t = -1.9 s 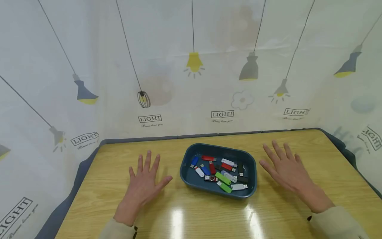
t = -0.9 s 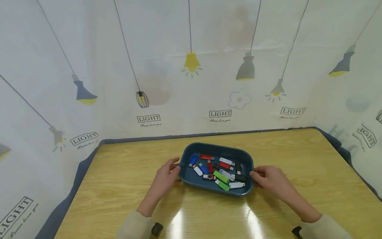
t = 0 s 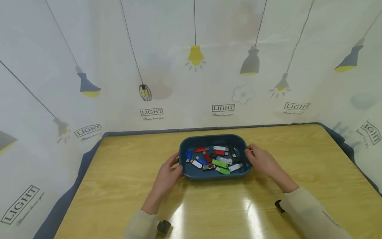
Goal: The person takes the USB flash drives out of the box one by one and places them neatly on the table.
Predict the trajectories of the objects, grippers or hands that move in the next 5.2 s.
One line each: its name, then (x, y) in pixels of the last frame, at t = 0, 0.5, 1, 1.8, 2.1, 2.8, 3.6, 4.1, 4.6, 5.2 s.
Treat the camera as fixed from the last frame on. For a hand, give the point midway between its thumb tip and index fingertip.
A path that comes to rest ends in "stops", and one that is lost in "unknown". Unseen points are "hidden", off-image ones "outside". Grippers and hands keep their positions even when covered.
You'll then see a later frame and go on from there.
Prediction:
dark red and silver swivel USB drive: (209, 167) (209, 167) hidden hidden (197, 156) (160, 171) (154, 188) hidden hidden (154, 184)
left hand: (182, 157) (186, 148) (211, 159) (209, 162) (200, 157) (163, 171) (157, 177) (186, 157) (197, 158) (198, 159)

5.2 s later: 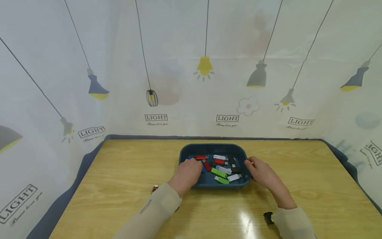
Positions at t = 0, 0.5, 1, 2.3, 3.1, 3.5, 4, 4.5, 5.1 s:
white and red USB drive: hidden hidden (193, 165) (146, 176) hidden hidden hidden (144, 192) (144, 192)
left hand: (200, 168) (199, 164) (194, 164) (151, 175) (148, 186) (155, 171) (196, 162) (197, 163) (196, 166)

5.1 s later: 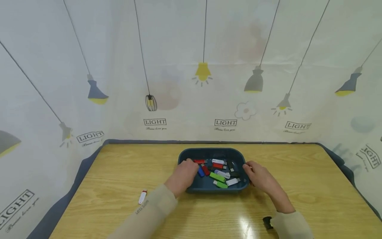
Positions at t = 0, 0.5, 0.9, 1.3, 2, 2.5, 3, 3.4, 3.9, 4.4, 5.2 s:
blue USB drive: hidden hidden hidden hidden (178, 167) (149, 175) (137, 187) (135, 191) (134, 193) (134, 195) (134, 198)
left hand: (195, 170) (195, 170) (197, 172) (198, 173) (181, 165) (154, 173) (143, 184) (139, 190) (138, 192) (159, 171) (202, 161)

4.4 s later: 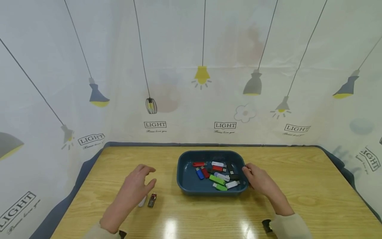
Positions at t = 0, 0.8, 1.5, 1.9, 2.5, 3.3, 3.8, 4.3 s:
blue USB drive: (200, 174) (200, 174) hidden hidden hidden (186, 167) (150, 171) (135, 180)
left hand: (159, 173) (201, 164) (202, 170) (202, 172) (199, 168) (189, 164) (155, 168) (140, 178)

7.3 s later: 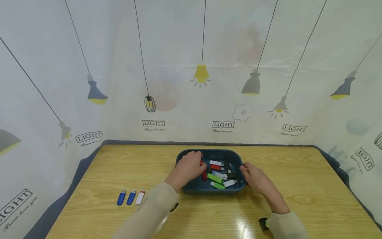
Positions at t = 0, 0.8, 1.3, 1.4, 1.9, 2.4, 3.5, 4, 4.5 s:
dark red USB drive: (204, 175) hidden hidden hidden hidden (193, 157) (155, 170) (125, 178) (114, 187)
left hand: (204, 161) (205, 167) (201, 166) (202, 166) (199, 165) (194, 158) (159, 170) (132, 177) (120, 185)

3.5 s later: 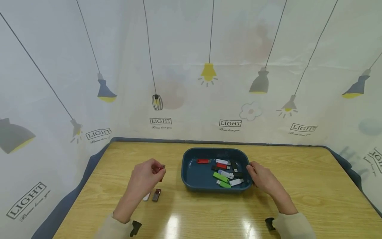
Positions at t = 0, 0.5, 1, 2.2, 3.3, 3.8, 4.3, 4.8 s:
dark red USB drive: (162, 167) (133, 174) (123, 183) hidden (121, 193) stops
left hand: (165, 167) (139, 173) (128, 181) (140, 164) (210, 158) (207, 162) stops

